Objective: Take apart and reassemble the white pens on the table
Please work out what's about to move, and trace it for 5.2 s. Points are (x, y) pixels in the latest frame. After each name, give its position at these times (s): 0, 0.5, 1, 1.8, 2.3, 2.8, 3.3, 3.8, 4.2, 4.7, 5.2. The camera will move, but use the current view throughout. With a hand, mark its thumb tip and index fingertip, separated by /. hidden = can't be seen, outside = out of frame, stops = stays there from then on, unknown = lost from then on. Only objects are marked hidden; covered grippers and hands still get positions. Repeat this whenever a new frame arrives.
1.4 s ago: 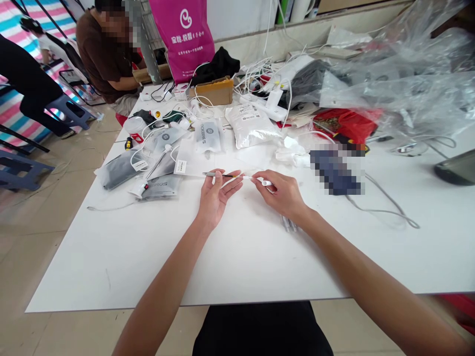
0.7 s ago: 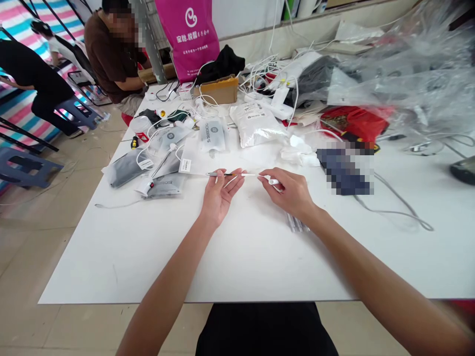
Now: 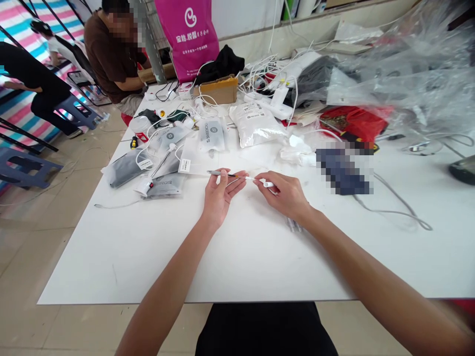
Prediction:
white pen with grey grip: (252, 179) (249, 181) (250, 186) (248, 177) (244, 179) (242, 179) (247, 184) stops
left hand: (227, 169)/(229, 172) (230, 169)/(234, 174) (234, 171)/(233, 178) (222, 167)/(225, 173) (226, 168)/(229, 175) (239, 173)/(240, 177) (252, 183)/(253, 181) (250, 182)/(250, 181) (246, 181)/(249, 180) (241, 177)/(241, 172) (234, 172)/(235, 172)
right hand: (257, 183)/(256, 181) (254, 188)/(252, 186) (258, 189)/(256, 188) (258, 180)/(257, 176) (257, 182)/(259, 182) (254, 186)/(256, 183) (251, 192)/(250, 185) (251, 189)/(250, 189) (251, 189)/(250, 187) (249, 189)/(254, 190) (249, 187)/(249, 193)

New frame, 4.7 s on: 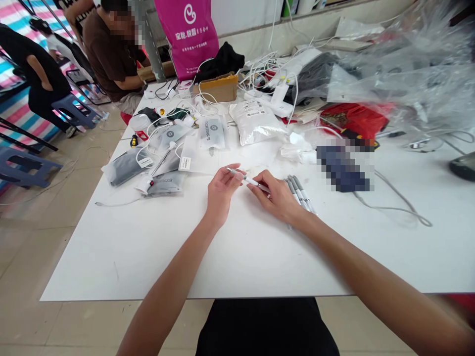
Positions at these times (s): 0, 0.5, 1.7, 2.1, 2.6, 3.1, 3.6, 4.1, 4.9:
white pen with grey grip: (249, 180) (246, 181) (283, 177) (289, 182) (270, 171) (239, 189) (239, 193) (235, 202) (234, 211)
left hand: (242, 174)/(241, 169) (234, 169)/(235, 169) (224, 168)/(236, 173) (222, 168)/(234, 176) (259, 187)/(254, 177) (231, 168)/(234, 169) (243, 175)/(233, 167) (241, 184)/(241, 180) (234, 175)/(230, 168)
right hand: (249, 186)/(254, 187) (250, 184)/(250, 191) (294, 145)/(294, 167) (299, 152)/(302, 174) (296, 144)/(285, 165) (238, 217)/(232, 196) (236, 225)/(232, 198) (270, 196)/(283, 192) (252, 176)/(255, 177)

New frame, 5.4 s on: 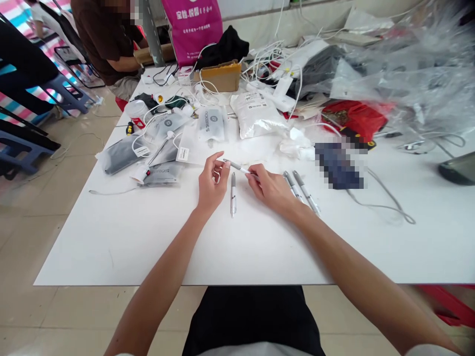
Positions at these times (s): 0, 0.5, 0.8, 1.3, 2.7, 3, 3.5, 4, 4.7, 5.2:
white pen with grey grip: (242, 170) (230, 178) (233, 179) (232, 180) (232, 181) (232, 180) (255, 172) (261, 167) (262, 166) (258, 165)
left hand: (231, 164)/(226, 155) (230, 161)/(227, 156) (233, 162)/(234, 165) (231, 162)/(234, 164) (238, 168)/(232, 168) (233, 165)/(235, 167) (230, 162)/(228, 161) (253, 179)/(251, 179) (253, 180)/(257, 175) (258, 183)/(255, 180)
right hand: (247, 177)/(248, 175) (229, 219)/(224, 192) (232, 209)/(226, 194) (234, 206)/(225, 192) (235, 205)/(229, 196) (235, 205)/(226, 195) (250, 176)/(248, 166) (269, 153)/(265, 160) (269, 156)/(267, 153) (261, 164)/(263, 154)

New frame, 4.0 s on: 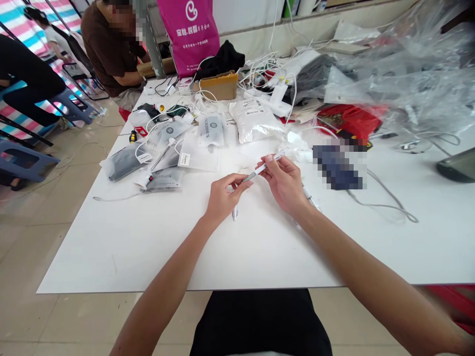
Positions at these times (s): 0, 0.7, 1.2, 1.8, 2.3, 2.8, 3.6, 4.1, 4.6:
white pen with grey grip: (260, 169) (262, 169) (258, 168) (261, 164) (261, 165) (273, 153) (266, 163) (284, 151) (285, 151)
thin pen refill with grey grip section: hidden hidden hidden hidden hidden (255, 176) (247, 175) (252, 166) (252, 167)
left hand: (253, 182)/(252, 181) (254, 182)/(257, 177) (259, 185)/(255, 182) (254, 180)/(257, 180) (256, 182)/(255, 181) (254, 180)/(260, 182) (249, 178)/(253, 178) (246, 175)/(249, 176) (245, 173)/(245, 175)
right hand: (268, 156)/(264, 162) (268, 158)/(266, 156) (260, 166)/(263, 157) (255, 171)/(256, 157) (254, 172)/(256, 156) (271, 160)/(270, 149) (252, 176)/(258, 164) (269, 158)/(277, 150) (266, 160)/(275, 153)

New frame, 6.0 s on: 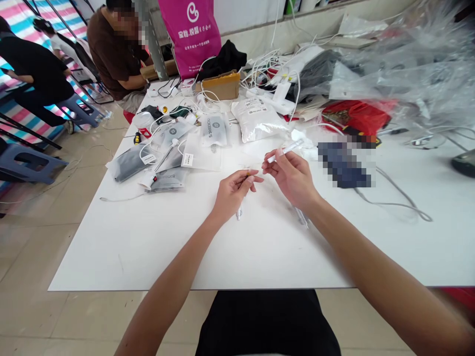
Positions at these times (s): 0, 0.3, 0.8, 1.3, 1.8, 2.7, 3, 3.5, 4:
white pen with grey grip: (284, 151) (291, 151) (276, 195) (296, 165) (277, 161) (297, 156) (284, 170) (284, 173) (286, 173)
thin pen refill with grey grip section: (245, 180) (241, 177) (241, 182) (242, 187) (232, 181) (227, 184) (230, 181) stops
left hand: (257, 177)/(259, 175) (253, 173)/(254, 175) (266, 220)/(263, 211) (262, 184)/(260, 186) (248, 173)/(250, 173) (243, 175)/(242, 171) stops
right hand: (277, 151)/(269, 162) (281, 146)/(277, 158) (269, 215)/(276, 206) (267, 182)/(288, 181) (250, 171)/(271, 174) (258, 170)/(286, 173) (252, 179)/(263, 178) stops

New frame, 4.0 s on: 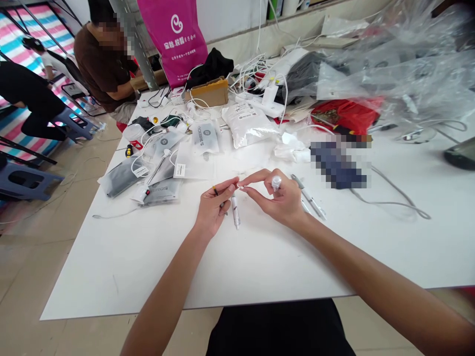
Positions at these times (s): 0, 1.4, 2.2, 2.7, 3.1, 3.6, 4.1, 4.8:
white pen with grey grip: (276, 183) (275, 185) (264, 186) (260, 181) (268, 173) (261, 172) (259, 175) (267, 166)
thin pen refill with grey grip section: (223, 192) (224, 193) (225, 193) (224, 193) (222, 189) (229, 198) (229, 199) (223, 195)
left hand: (235, 186)/(236, 179) (238, 189)/(238, 185) (240, 190)/(239, 184) (239, 187)/(240, 183) (240, 186)/(238, 180) (245, 195)/(243, 183) (241, 194)/(243, 185) (231, 182)/(231, 180)
right hand: (244, 190)/(251, 187) (243, 191)/(250, 188) (242, 191)/(241, 188) (244, 183)/(247, 183) (241, 184)/(264, 185) (241, 191)/(261, 184) (241, 190)/(259, 186) (255, 173)/(252, 168)

